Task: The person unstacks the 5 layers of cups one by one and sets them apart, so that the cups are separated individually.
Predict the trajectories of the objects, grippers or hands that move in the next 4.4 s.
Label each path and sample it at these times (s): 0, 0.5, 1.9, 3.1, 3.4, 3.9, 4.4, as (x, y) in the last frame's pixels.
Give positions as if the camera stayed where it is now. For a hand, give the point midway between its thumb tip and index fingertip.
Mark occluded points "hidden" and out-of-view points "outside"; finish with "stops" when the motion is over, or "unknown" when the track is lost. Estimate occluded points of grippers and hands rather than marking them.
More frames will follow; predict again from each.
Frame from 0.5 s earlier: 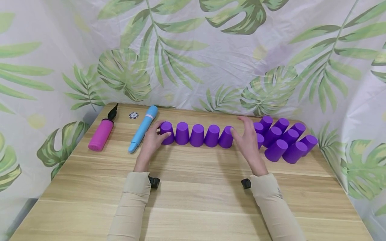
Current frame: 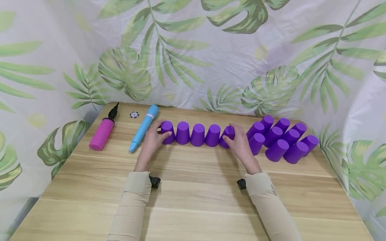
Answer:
purple plastic cup: (227, 137) (227, 137) (250, 148) (265, 158) stops
right hand: (220, 130) (220, 131) (244, 142) (259, 152) (259, 152) (258, 151) (261, 147)

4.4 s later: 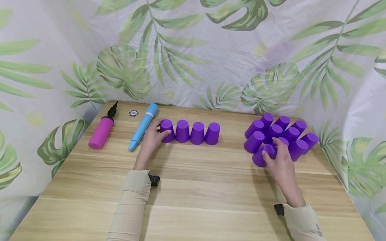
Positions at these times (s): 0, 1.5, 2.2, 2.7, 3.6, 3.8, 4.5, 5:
purple plastic cup: (212, 133) (211, 134) (211, 135) (219, 137) (268, 139) (277, 142) (289, 149) (294, 153)
right hand: (260, 145) (202, 124) (205, 129) (212, 132) (261, 135) (270, 136) (284, 144) (289, 146)

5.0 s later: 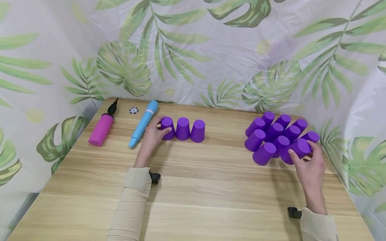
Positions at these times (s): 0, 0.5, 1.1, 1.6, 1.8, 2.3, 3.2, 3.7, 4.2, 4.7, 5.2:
purple plastic cup: (295, 151) (293, 157) (290, 159) stops
purple plastic cup: (198, 131) (198, 131) (198, 131) (198, 131) (198, 131) (198, 131) (198, 131) (198, 131) (199, 131) (209, 130) (242, 132)
right hand: (291, 145) (288, 150) (286, 153) (288, 153) (297, 148) (268, 134) (196, 114) (189, 120) (191, 127) (201, 126) (234, 128)

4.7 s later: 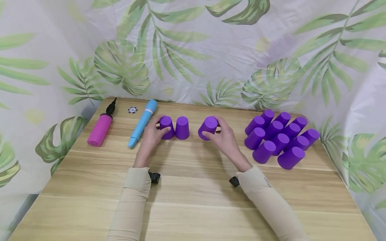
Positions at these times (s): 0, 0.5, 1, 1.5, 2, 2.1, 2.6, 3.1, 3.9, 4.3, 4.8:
purple plastic cup: (208, 129) (241, 131) (310, 132) (338, 145) (322, 157) (320, 159) (314, 157) stops
right hand: (200, 125) (234, 127) (301, 129) (330, 140) (315, 151) (313, 152) (307, 151) (305, 151) (316, 148) (311, 134) (228, 122)

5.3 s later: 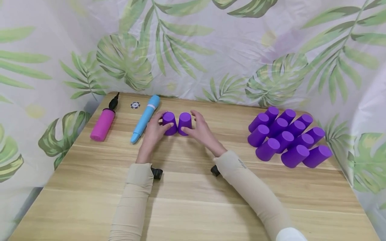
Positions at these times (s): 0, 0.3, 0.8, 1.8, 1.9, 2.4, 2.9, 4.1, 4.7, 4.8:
purple plastic cup: (185, 124) (184, 124) (192, 125) (267, 151) (274, 152) (282, 161) (282, 164) stops
right hand: (181, 119) (178, 120) (186, 121) (262, 146) (269, 149) (278, 157) (277, 159) stops

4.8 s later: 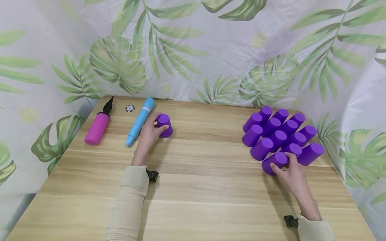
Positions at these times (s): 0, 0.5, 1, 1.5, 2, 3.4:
purple plastic cup: (165, 126) (181, 123) (215, 128) (230, 130) (236, 130) (238, 130)
left hand: (158, 119) (176, 117) (210, 122) (226, 124) (232, 124) (234, 125)

